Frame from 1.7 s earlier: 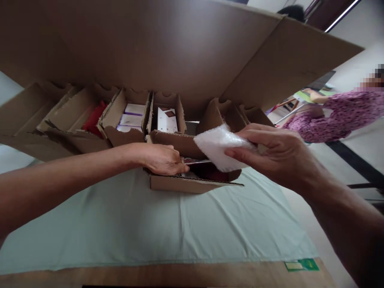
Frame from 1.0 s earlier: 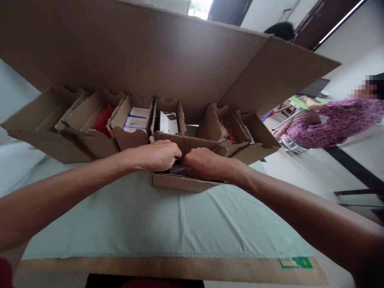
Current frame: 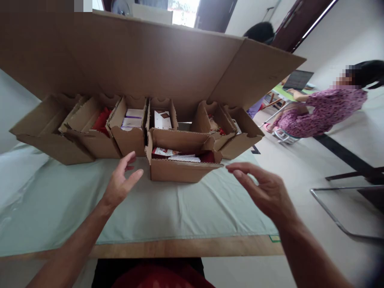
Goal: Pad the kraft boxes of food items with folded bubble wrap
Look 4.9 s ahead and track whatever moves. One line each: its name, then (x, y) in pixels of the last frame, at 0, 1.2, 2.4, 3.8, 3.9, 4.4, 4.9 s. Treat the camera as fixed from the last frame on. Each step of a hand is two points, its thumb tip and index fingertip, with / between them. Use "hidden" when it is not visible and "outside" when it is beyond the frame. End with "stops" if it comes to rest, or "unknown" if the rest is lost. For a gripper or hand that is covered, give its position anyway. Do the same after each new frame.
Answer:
kraft box with snack packets: (182, 158) (170, 192) (182, 190) (198, 160) (191, 155) (192, 139) (187, 125)
left hand: (142, 170)/(137, 153) (130, 205)/(135, 182) (156, 256)/(147, 225) (178, 192)/(176, 176) (176, 184)/(173, 169) (184, 177)/(176, 159) (183, 166)/(176, 149)
right hand: (227, 171)/(221, 167) (224, 207)/(212, 198) (220, 170)/(203, 161) (214, 185)/(201, 172) (208, 175)/(198, 163) (193, 169)/(197, 159) (195, 161)/(198, 153)

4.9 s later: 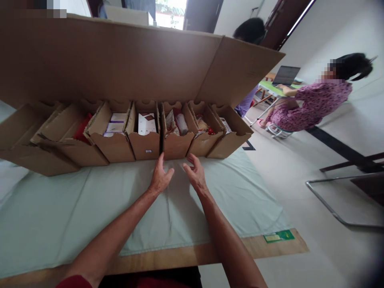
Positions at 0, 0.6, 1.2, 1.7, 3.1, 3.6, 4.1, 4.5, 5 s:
kraft box with white carton: (146, 132) (144, 135) (181, 196) (158, 177) (191, 154) (192, 151) stops
left hand: (171, 169)/(164, 152) (142, 211)/(146, 199) (135, 215)/(129, 186) (124, 205)/(122, 188) (160, 186)/(153, 163) outside outside outside (6, 247)/(21, 236)
right hand: (183, 163)/(187, 154) (152, 141)/(149, 141) (226, 238)/(233, 204) (179, 205)/(180, 194) (202, 174)/(207, 165) (165, 206)/(168, 197) (164, 204)/(168, 198) (161, 205)/(166, 198) (72, 211)/(83, 207)

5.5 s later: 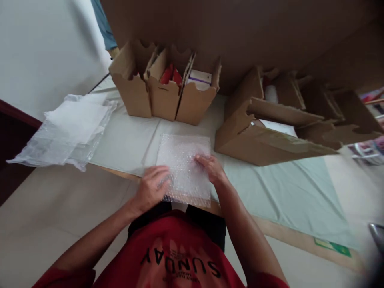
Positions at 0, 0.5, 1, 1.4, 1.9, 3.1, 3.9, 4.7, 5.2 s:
clear bubble wrap sheet: (184, 168) (186, 166) (190, 167) (189, 165) (196, 171) (203, 176) (196, 175) (194, 176) (193, 177)
left hand: (167, 179)/(173, 175) (159, 153)/(156, 144) (170, 154)/(169, 151) (170, 147)/(171, 146) (202, 141)/(205, 144) (166, 172)/(165, 175) (163, 171)/(163, 176) (187, 171)/(185, 155) (200, 182)/(202, 167)
right hand: (194, 156)/(197, 160) (206, 159)/(203, 157) (212, 155)/(208, 153) (212, 146)/(212, 154) (214, 201)/(209, 207) (232, 184)/(228, 186) (222, 181)/(221, 177) (202, 172)/(207, 160) (203, 176)/(208, 164)

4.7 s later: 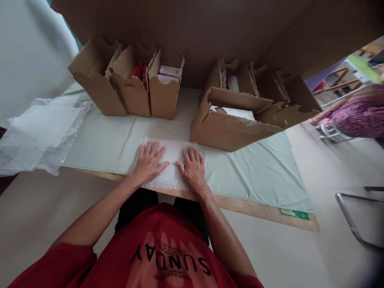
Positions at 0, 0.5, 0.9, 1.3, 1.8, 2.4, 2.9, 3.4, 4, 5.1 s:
left hand: (164, 161)/(162, 147) (177, 170)/(179, 156) (176, 171)/(178, 156) (157, 161)/(157, 149) (161, 193)/(168, 177) (152, 186)/(160, 183) (155, 178)/(161, 179) (156, 179)/(166, 178) stops
right hand: (178, 161)/(183, 150) (180, 164)/(185, 153) (178, 162)/(179, 152) (177, 162)/(177, 152) (176, 162)/(177, 152) (178, 163)/(177, 152) (178, 165)/(177, 154) (266, 106)/(263, 102) (243, 120)/(237, 109) (238, 105)/(243, 99)

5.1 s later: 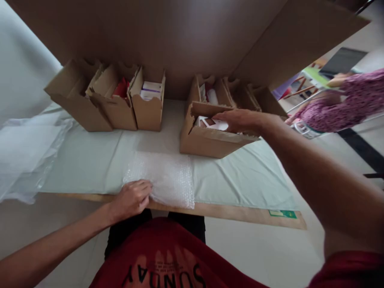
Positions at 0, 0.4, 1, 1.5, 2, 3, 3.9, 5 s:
clear bubble wrap sheet: (160, 179) (160, 177) (162, 172) stops
left hand: (145, 194)/(153, 193) (143, 189)/(146, 191) (135, 182)/(140, 170) (136, 175)/(138, 172) (137, 168)/(138, 170) (162, 178)/(167, 167) (167, 185)/(170, 172) (155, 200)/(167, 190)
right hand: (217, 116)/(220, 111) (186, 206)/(179, 180) (188, 180)/(190, 184) (188, 180)/(188, 177) (190, 177)/(191, 180) (189, 176)/(187, 166) (184, 175)/(184, 175) (171, 184)/(175, 189)

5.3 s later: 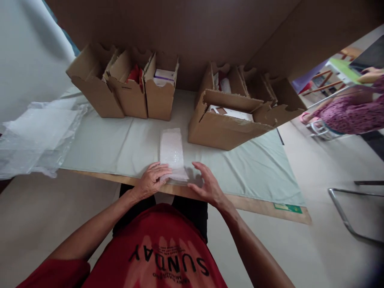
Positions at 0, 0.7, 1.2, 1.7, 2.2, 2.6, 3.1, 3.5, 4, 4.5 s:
clear bubble wrap sheet: (172, 155) (172, 152) (171, 152) (172, 151) (172, 156) (171, 154) (167, 168) (174, 184) (187, 179) (235, 99)
left hand: (167, 178)/(173, 174) (164, 163)/(163, 168) (163, 160)/(162, 158) (163, 171)/(170, 166) (164, 158)/(166, 153) (164, 155)/(165, 148) (166, 167)/(166, 161) (178, 185)/(179, 179) (183, 181)/(185, 175) (172, 169)/(173, 166)
right hand: (186, 181)/(189, 165) (178, 164)/(181, 170) (175, 161)/(180, 163) (178, 169)/(176, 156) (178, 162)/(176, 156) (173, 167)/(170, 157) (171, 169)/(168, 172) (173, 183)/(170, 167) (194, 176)/(194, 172) (246, 89)/(244, 91)

